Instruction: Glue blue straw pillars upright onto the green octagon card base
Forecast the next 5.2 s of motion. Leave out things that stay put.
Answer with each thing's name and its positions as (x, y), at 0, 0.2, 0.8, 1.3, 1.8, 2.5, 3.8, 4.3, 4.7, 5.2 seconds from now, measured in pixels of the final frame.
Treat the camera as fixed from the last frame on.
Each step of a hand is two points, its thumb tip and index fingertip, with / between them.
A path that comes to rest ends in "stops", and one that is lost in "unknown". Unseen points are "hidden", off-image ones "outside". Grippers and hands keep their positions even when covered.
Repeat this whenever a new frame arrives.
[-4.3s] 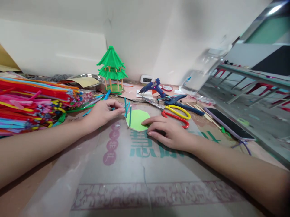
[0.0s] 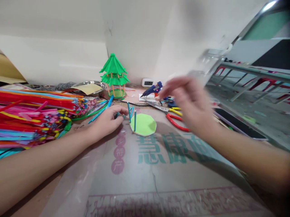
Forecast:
left hand: (122, 118)/(127, 116) (127, 118)/(130, 116) (124, 108)/(124, 109) (121, 115)/(123, 115) (136, 125)/(134, 130) (129, 122)/(137, 110) (130, 113)/(129, 116) (127, 114)/(134, 102) (128, 116)/(131, 108) (131, 119)/(131, 120)

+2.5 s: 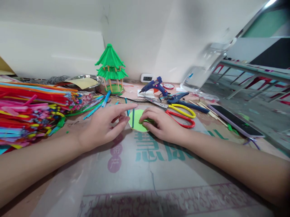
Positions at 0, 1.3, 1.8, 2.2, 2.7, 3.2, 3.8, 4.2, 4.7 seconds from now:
left hand: (126, 118)/(135, 105) (128, 109)/(127, 112) (124, 109)/(131, 97) (125, 112)/(128, 103) (128, 115)/(129, 116) (128, 114)/(127, 114) (128, 114)/(127, 114) (116, 112)/(118, 117) (123, 107)/(124, 105)
right hand: (144, 122)/(140, 124) (143, 123)/(140, 125) (143, 123)/(140, 125) (143, 122)/(140, 125) (146, 118)/(143, 118) (150, 115)/(146, 115) (148, 116)/(145, 116) (146, 116)/(142, 114) (141, 122)/(139, 120)

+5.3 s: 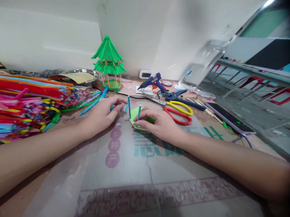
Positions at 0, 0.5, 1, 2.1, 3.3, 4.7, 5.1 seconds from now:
blue straw pillar: hidden hidden hidden hidden (165, 116) (148, 124) (149, 125)
left hand: (123, 105)/(126, 105) (129, 120)/(148, 109) (131, 110)/(128, 102) (124, 99)/(125, 98) (153, 128)/(142, 129) (150, 137)/(145, 136) (149, 140)/(141, 140)
right hand: (134, 122)/(135, 123) (142, 112)/(139, 115) (139, 118)/(138, 119) (135, 123)/(138, 125) (163, 114)/(150, 114) (146, 112)/(150, 122) (149, 113)/(150, 117)

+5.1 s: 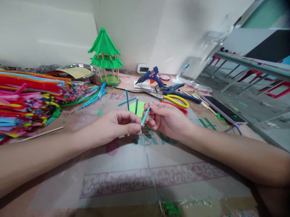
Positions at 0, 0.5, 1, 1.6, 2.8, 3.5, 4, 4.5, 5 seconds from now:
blue straw pillar: (145, 116) (148, 120) (147, 124) (141, 125) (115, 86) (119, 91) (122, 92) stops
dark blue hot glue gun: (150, 75) (150, 75) (150, 75) (150, 75) (155, 66) (155, 77) (151, 84) stops
left hand: (146, 129)/(138, 130) (141, 134)/(137, 140) (142, 134)/(141, 139) (140, 129)/(143, 128) (119, 93)/(118, 94) (118, 95)/(119, 100) stops
right hand: (146, 105)/(146, 109) (144, 117)/(147, 122) (143, 126)/(144, 128) (148, 123)/(147, 125) (151, 78)/(152, 79) (147, 84)/(146, 88) (148, 93)/(150, 101) (147, 93)/(157, 100) (146, 92)/(158, 99)

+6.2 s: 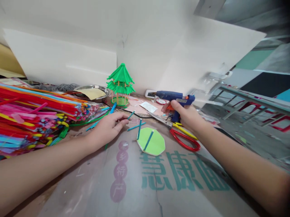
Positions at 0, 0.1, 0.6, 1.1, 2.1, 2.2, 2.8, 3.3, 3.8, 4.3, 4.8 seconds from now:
blue straw pillar: (131, 115) (130, 113) (126, 109) (152, 123) (165, 128) (167, 127) (164, 141) (162, 143) stops
dark blue hot glue gun: (172, 96) (172, 93) (158, 100) stops
left hand: (129, 120)/(129, 122) (128, 118)/(128, 122) (125, 116)/(126, 120) (137, 118)/(140, 123) (139, 141)/(135, 141) (138, 144)/(137, 141) (137, 148)/(142, 146) stops
right hand: (168, 100)/(163, 110) (167, 98)/(166, 103) (156, 106)/(159, 107) (180, 100)/(179, 104) (162, 136)/(162, 136) (162, 137)/(163, 136) (158, 144)/(164, 148) (156, 146)/(163, 152) stops

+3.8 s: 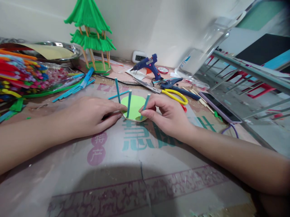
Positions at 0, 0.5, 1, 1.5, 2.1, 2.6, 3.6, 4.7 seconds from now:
right hand: (139, 111)/(146, 116) (138, 111)/(146, 116) (139, 111)/(147, 116) (138, 110)/(139, 105) (142, 110)/(147, 114) (142, 110)/(148, 116) (141, 114)/(141, 104) (140, 109)/(146, 119)

